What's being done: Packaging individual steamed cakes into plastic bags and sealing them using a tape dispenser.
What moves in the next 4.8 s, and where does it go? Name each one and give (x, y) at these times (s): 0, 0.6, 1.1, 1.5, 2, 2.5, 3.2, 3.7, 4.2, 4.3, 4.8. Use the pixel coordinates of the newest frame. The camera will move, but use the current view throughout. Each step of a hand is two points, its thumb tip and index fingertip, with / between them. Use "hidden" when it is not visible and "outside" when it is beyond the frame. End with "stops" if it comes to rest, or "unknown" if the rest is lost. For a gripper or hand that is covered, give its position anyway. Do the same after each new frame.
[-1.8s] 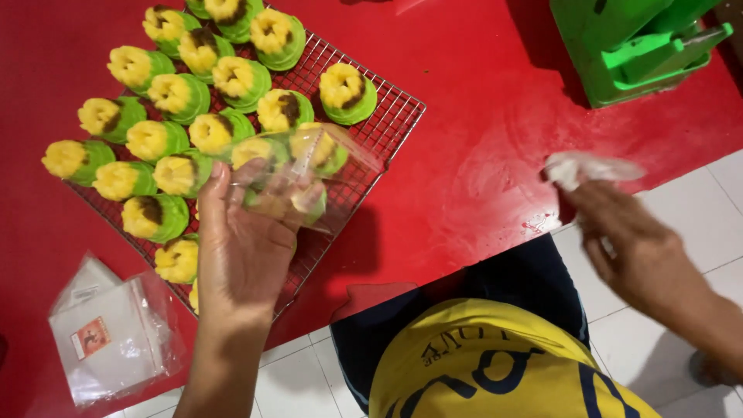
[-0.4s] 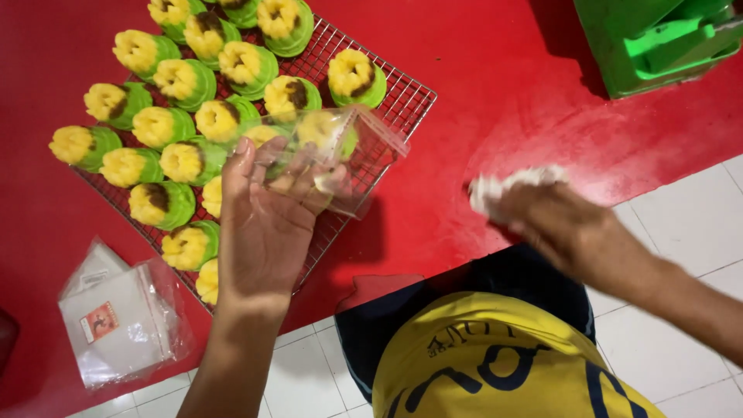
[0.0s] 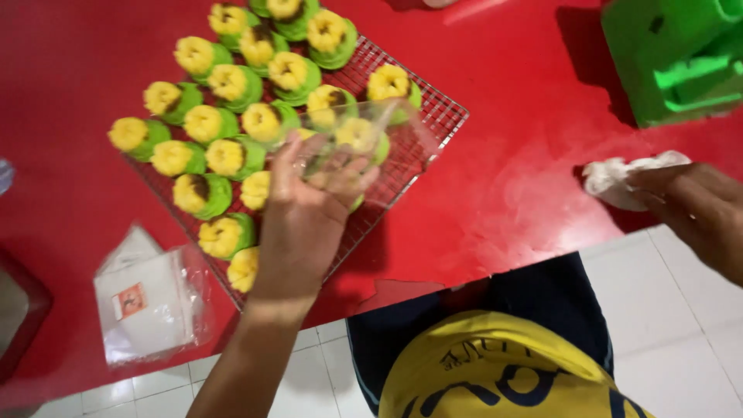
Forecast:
clear plastic bag: (362, 145) (347, 144) (364, 145) (366, 171) (393, 191) (397, 144) (402, 115) (331, 90) (340, 91) (341, 92) (340, 109)
crumpled white tissue: (625, 179) (541, 179) (495, 237) (495, 237) (495, 237) (495, 237) (495, 237) (550, 183) (537, 198) stops
left hand: (295, 139)/(318, 137) (273, 150)/(296, 136) (278, 146)/(308, 120) (257, 146)/(318, 137) (284, 143)/(310, 167) (272, 147)/(319, 139) (285, 127)/(295, 114) (242, 105)/(250, 87) (253, 118)/(257, 101) (254, 124)/(261, 106) (260, 123)/(264, 102)
right hand: (638, 206)/(620, 180) (573, 215)/(533, 179) (504, 180)/(478, 139) (428, 163)/(405, 126) (460, 183)/(424, 148) (429, 103)/(455, 70) unknown

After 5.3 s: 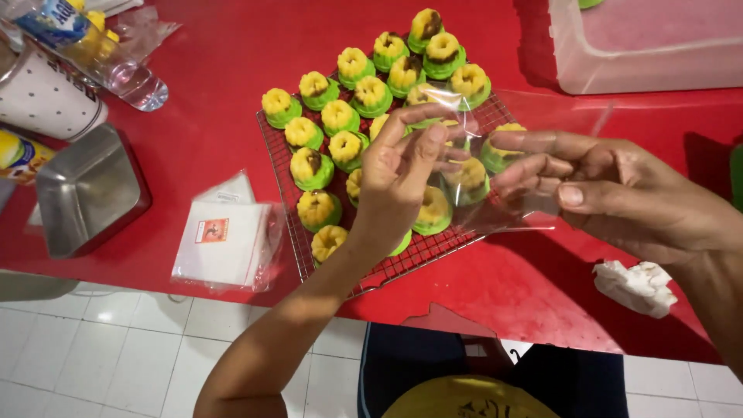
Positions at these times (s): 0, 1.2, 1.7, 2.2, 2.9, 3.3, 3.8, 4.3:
clear plastic bag: (517, 163) (457, 167) (423, 153) (389, 124) (406, 147) (399, 143) (425, 135) (433, 137)
left hand: (442, 136)/(450, 118) (398, 138)/(378, 114) (366, 133)/(395, 121) (320, 108)/(334, 120) (344, 118)/(369, 131) (321, 117)/(344, 96) (352, 122)/(378, 117) (373, 121)/(373, 134)
right hand: (555, 197)/(492, 143) (448, 244)/(403, 170) (432, 245)/(400, 150) (651, 115)/(623, 82) (444, 138)/(445, 126) (445, 143)/(441, 141) (446, 133)/(521, 75) (462, 164)/(439, 129)

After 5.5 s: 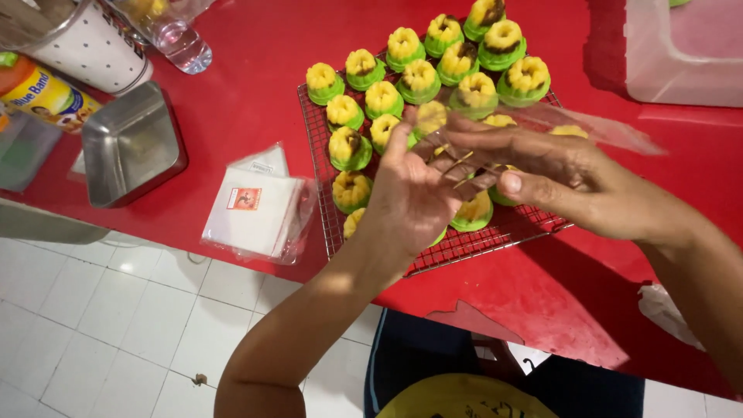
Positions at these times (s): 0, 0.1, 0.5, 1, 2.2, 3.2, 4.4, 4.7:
clear plastic bag: (511, 139) (513, 143) (498, 138) (495, 143) (466, 123) (508, 134) (505, 121) (495, 114)
yellow and green steamed cake: (569, 135) (569, 135) (569, 135) (569, 135) (569, 152) (618, 137) (590, 130) (580, 133)
left hand: (412, 111)/(456, 124) (415, 118)/(445, 115) (379, 112)/(454, 114) (420, 132)/(462, 142) (407, 141)/(397, 127) (403, 125)/(458, 125) (396, 113)/(452, 111) (395, 99)/(463, 105)
right hand: (500, 183)/(449, 141) (513, 165)/(447, 148) (532, 148)/(461, 104) (498, 206)/(462, 118) (555, 182)/(598, 105) (581, 182)/(707, 99) (568, 178)/(672, 92) (558, 180)/(654, 104)

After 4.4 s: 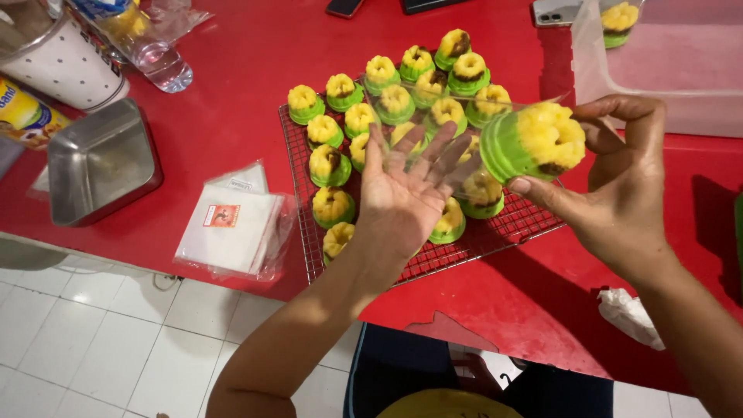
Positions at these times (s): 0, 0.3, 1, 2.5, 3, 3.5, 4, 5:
clear plastic bag: (464, 137) (455, 130) (457, 124) (500, 97) (526, 83) (548, 84) (561, 99) (510, 118)
yellow and green steamed cake: (533, 143) (525, 146) (502, 166) (530, 146) (567, 131) (571, 128) (584, 141) (521, 148)
left hand: (368, 129)/(419, 129) (367, 116)/(428, 123) (390, 119)/(449, 116) (541, 188)/(511, 127) (572, 194)/(552, 143) (577, 177)/(559, 158) (569, 249)/(560, 221) (464, 169)/(465, 99)
right hand: (519, 185)/(596, 112) (511, 188)/(583, 122) (500, 218)/(549, 128) (513, 205)/(649, 142) (553, 193)/(670, 147) (546, 177)/(666, 147) (564, 187)/(691, 157) (525, 202)/(678, 139)

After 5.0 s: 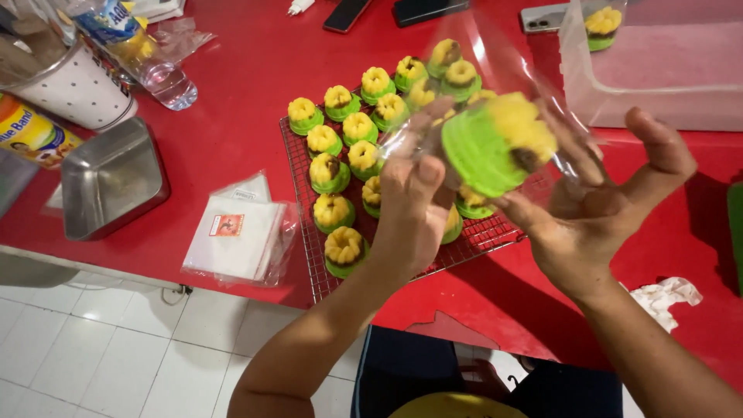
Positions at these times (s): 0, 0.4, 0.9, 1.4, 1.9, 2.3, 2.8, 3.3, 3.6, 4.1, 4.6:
clear plastic bag: (488, 116) (493, 134) (496, 153) (486, 169) (494, 213) (472, 206) (492, 197) (484, 205) (489, 198) (504, 228) (491, 237)
crumpled white tissue: (663, 301) (663, 301) (663, 301) (663, 301) (663, 301) (663, 301) (635, 288) (650, 284) (651, 285) (605, 268) (605, 268)
yellow and green steamed cake: (497, 143) (479, 144) (487, 158) (487, 174) (489, 209) (455, 214) (475, 200) (467, 206) (471, 201) (480, 235) (472, 249)
left hand: (445, 165)/(449, 102) (485, 175)/(475, 125) (481, 184)/(489, 146) (482, 193)/(510, 153) (441, 196)/(489, 182) (419, 201)/(453, 184) (443, 189)/(474, 171) (442, 192)/(459, 170) (437, 190)/(467, 172) (438, 222)/(471, 203) (427, 243)/(469, 222)
right hand: (508, 196)/(638, 127) (492, 192)/(634, 125) (494, 207)/(630, 133) (491, 220)/(575, 153) (513, 248)/(588, 169) (576, 255)/(626, 197) (627, 315)/(618, 275) (623, 314)/(612, 280) (634, 312)/(622, 287) (603, 241)/(578, 229) (526, 249)/(498, 228)

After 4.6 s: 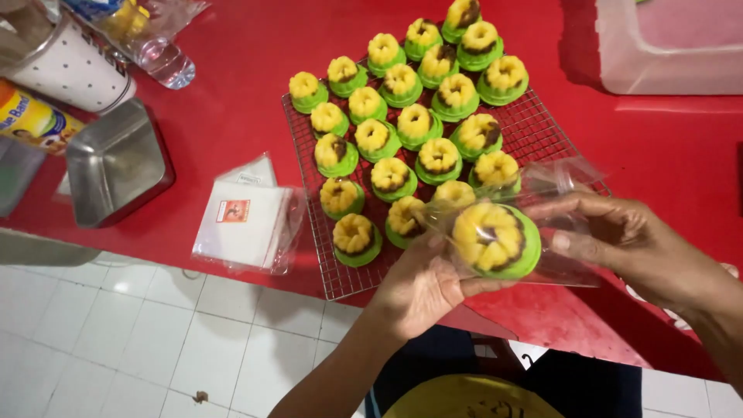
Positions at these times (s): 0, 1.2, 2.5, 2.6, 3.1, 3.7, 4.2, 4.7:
clear plastic bag: (517, 226) (464, 215) (478, 230) (480, 232) (507, 232) (491, 228) (474, 219) (461, 222)
yellow and green steamed cake: (496, 240) (448, 236) (481, 248) (483, 250) (483, 266) (471, 256) (459, 251) (450, 254)
left hand: (446, 237)/(492, 210) (399, 209)/(470, 199) (448, 214)/(463, 219) (449, 215)/(455, 228) (460, 223)/(488, 228) (449, 219)/(473, 229) (446, 218)/(442, 221) (441, 217)/(445, 213)
right hand: (556, 239)/(524, 215) (559, 210)/(531, 174) (523, 204)/(497, 207) (527, 200)/(501, 210) (515, 142)/(487, 162) (500, 160)/(503, 172) (507, 200)/(496, 189) (511, 205)/(502, 199)

